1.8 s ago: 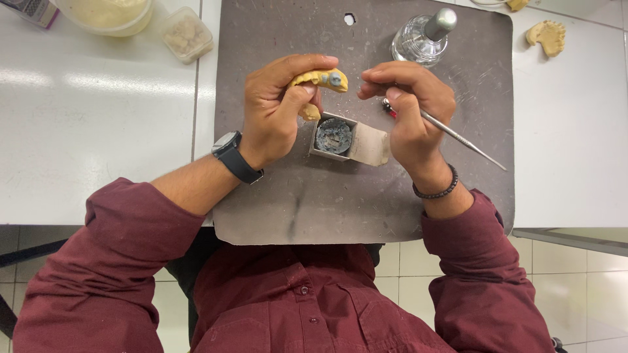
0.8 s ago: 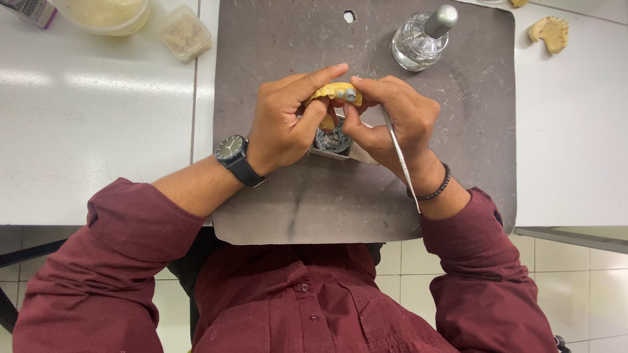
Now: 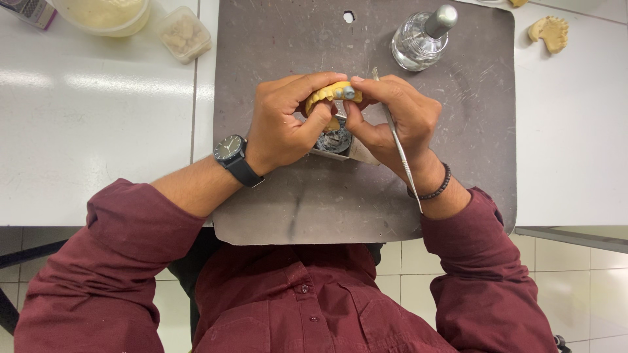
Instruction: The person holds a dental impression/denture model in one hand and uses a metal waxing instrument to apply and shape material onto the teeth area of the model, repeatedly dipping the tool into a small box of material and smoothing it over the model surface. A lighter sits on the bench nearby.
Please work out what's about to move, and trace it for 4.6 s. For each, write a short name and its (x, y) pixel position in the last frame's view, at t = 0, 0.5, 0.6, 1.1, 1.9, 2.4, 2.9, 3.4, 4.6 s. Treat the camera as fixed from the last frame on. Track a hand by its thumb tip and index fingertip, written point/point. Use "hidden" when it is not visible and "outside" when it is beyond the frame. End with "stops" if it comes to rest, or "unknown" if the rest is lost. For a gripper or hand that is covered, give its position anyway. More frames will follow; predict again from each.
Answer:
yellow dental model with blue wax: (328, 95) (324, 90) (325, 86) (320, 84) (317, 87) (313, 86) (311, 85) (311, 90) (306, 91)
metal waxing instrument: (397, 142) (427, 122) (403, 120) (418, 128) (403, 130) (399, 132) (399, 133) (392, 144) (396, 142)
left hand: (323, 102)/(340, 77) (320, 95)/(339, 68) (323, 93)/(339, 64) (324, 88)/(335, 61) (320, 87)/(335, 72) (316, 83)/(334, 73) (315, 83)/(332, 73) (318, 93)/(326, 70) (310, 92)/(326, 73)
right hand: (346, 98)/(354, 78) (413, 85)/(394, 80) (376, 87)/(380, 80) (363, 91)/(379, 92) (349, 92)/(365, 97) (346, 94)/(362, 99) (344, 96)/(360, 100) (342, 101)/(359, 106) (341, 103)/(359, 108)

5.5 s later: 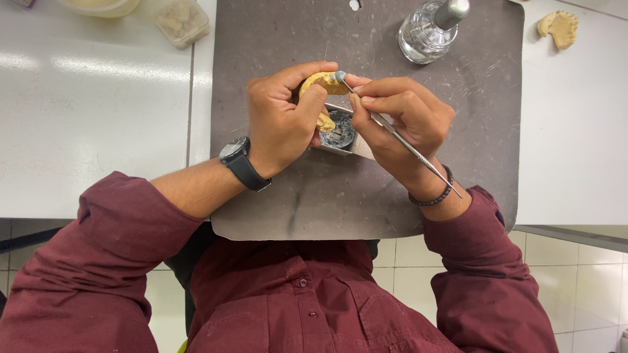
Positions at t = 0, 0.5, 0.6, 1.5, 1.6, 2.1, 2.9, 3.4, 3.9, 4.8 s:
yellow dental model with blue wax: (315, 85) (316, 85) (316, 84) (316, 90) (316, 91) (316, 91) (316, 92) (313, 90) (312, 89) (330, 86)
metal waxing instrument: (401, 139) (396, 141) (394, 142) (396, 146) (390, 148) (389, 150) (392, 148) (397, 147) (393, 148) (431, 123)
right hand: (351, 97)/(370, 103) (347, 98)/(366, 104) (346, 100)/(364, 106) (347, 100)/(366, 109) (345, 103)/(364, 109) (345, 101)/(362, 109) (345, 101)/(364, 108) (346, 107)/(367, 112) (343, 107)/(363, 112) (390, 72)/(396, 64)

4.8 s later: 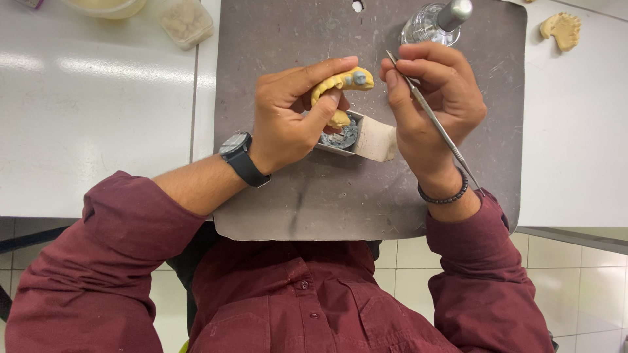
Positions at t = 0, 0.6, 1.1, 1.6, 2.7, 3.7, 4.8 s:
yellow dental model with blue wax: (336, 84) (329, 94) (327, 96) (328, 93) (337, 82) (326, 79) (327, 92)
metal waxing instrument: (435, 122) (406, 152) (399, 154) (397, 154) (426, 141) (411, 136) (413, 151)
left hand: (330, 91)/(351, 61) (335, 101)/(338, 59) (333, 102)/(338, 62) (337, 102)/(340, 61) (334, 88)/(358, 60) (332, 84)/(344, 57) (336, 96)/(342, 64)
right hand: (394, 71)/(400, 64) (357, 102)/(379, 111) (353, 102)/(372, 111) (352, 101)/(371, 108) (383, 95)/(392, 84) (368, 85)/(375, 72) (355, 99)/(372, 104)

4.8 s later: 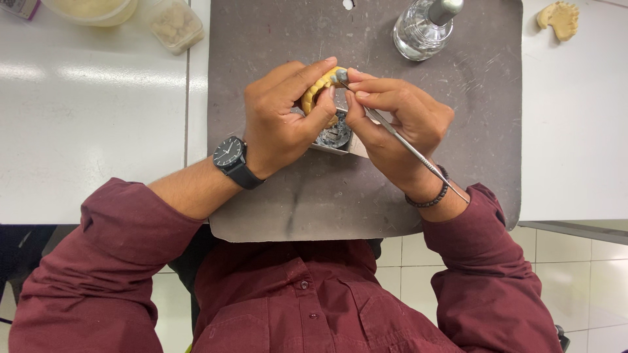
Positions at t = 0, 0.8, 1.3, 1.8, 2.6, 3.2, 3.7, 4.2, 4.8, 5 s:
yellow dental model with blue wax: (319, 86) (324, 91) (321, 84) (317, 89) (348, 69) (336, 66) (320, 73) (330, 65) (313, 95) (308, 100)
metal waxing instrument: (405, 143) (437, 130) (428, 132) (423, 137) (424, 125) (420, 134) (416, 138) (414, 148) (429, 125) (399, 147)
left hand: (328, 90)/(332, 58) (327, 94)/(343, 71) (325, 88)/(335, 64) (325, 87)/(334, 71) (342, 85)/(346, 41) (334, 98)/(317, 81) (327, 99)/(324, 93) (336, 96)/(319, 83) (313, 56)/(342, 43) (308, 50)/(349, 64)
right hand: (346, 93)/(363, 97) (389, 77)/(407, 82) (371, 86)/(389, 84) (365, 94)/(382, 92) (368, 82)/(384, 78) (351, 102)/(368, 103) (351, 104)/(366, 110) (352, 111)/(369, 112) (375, 82)/(366, 56) (333, 103)/(334, 77)

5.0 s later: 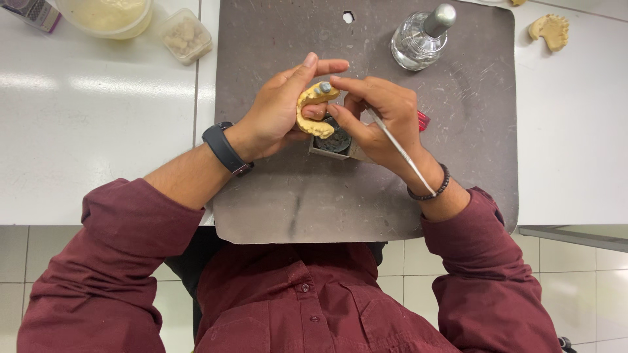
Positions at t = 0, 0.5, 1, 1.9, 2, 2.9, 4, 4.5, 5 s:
yellow dental model with blue wax: (310, 103) (307, 109) (310, 114) (308, 115) (308, 114) (324, 88) (325, 88) (324, 83) (325, 90)
metal waxing instrument: (398, 147) (387, 159) (385, 165) (368, 159) (368, 159) (379, 145) (381, 144) (384, 144) (388, 149)
left hand: (310, 56)/(349, 69) (304, 51)/(339, 102) (305, 54)/(343, 103) (308, 49)/(344, 95) (308, 48)/(344, 94) (317, 66)/(331, 72) (312, 68)/(332, 70) (309, 60)/(331, 76) (313, 70)/(332, 74)
right hand: (334, 106)/(335, 80) (328, 109)/(334, 90) (330, 112)/(340, 93) (326, 117)/(329, 93) (326, 116)/(329, 95) (343, 91)/(347, 74) (344, 90)/(348, 78) (344, 88)/(350, 82) (345, 90)/(351, 76)

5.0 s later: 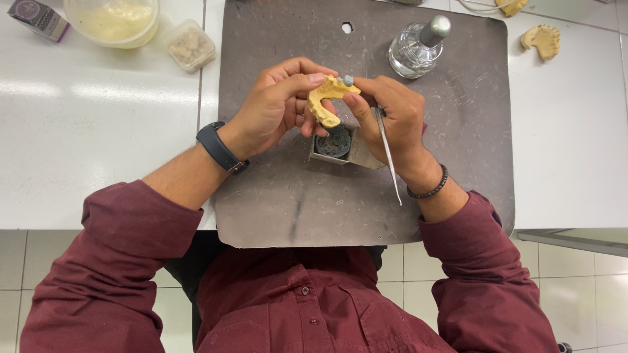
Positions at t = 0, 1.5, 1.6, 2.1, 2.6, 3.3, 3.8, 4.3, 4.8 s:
yellow dental model with blue wax: (326, 94) (324, 93) (324, 93) (323, 94) (323, 95) (322, 94) (313, 92) (319, 94) (324, 96)
metal waxing instrument: (388, 152) (387, 153) (387, 154) (386, 153) (386, 154) (386, 156) (408, 132) (426, 120) (424, 130)
left hand: (315, 74)/(333, 79) (306, 72)/(337, 76) (307, 71)/(338, 77) (306, 71)/(338, 76) (306, 72)/(338, 77) (326, 90)/(344, 65) (344, 120)/(330, 87) (350, 119)/(337, 88) (356, 120)/(344, 89)
right hand: (345, 94)/(351, 81) (344, 96)/(351, 90) (342, 97)/(350, 91) (342, 97)/(349, 90) (343, 97)/(350, 89) (346, 95)/(349, 76) (356, 102)/(362, 95) (365, 104)/(370, 96) (364, 108)/(374, 104)

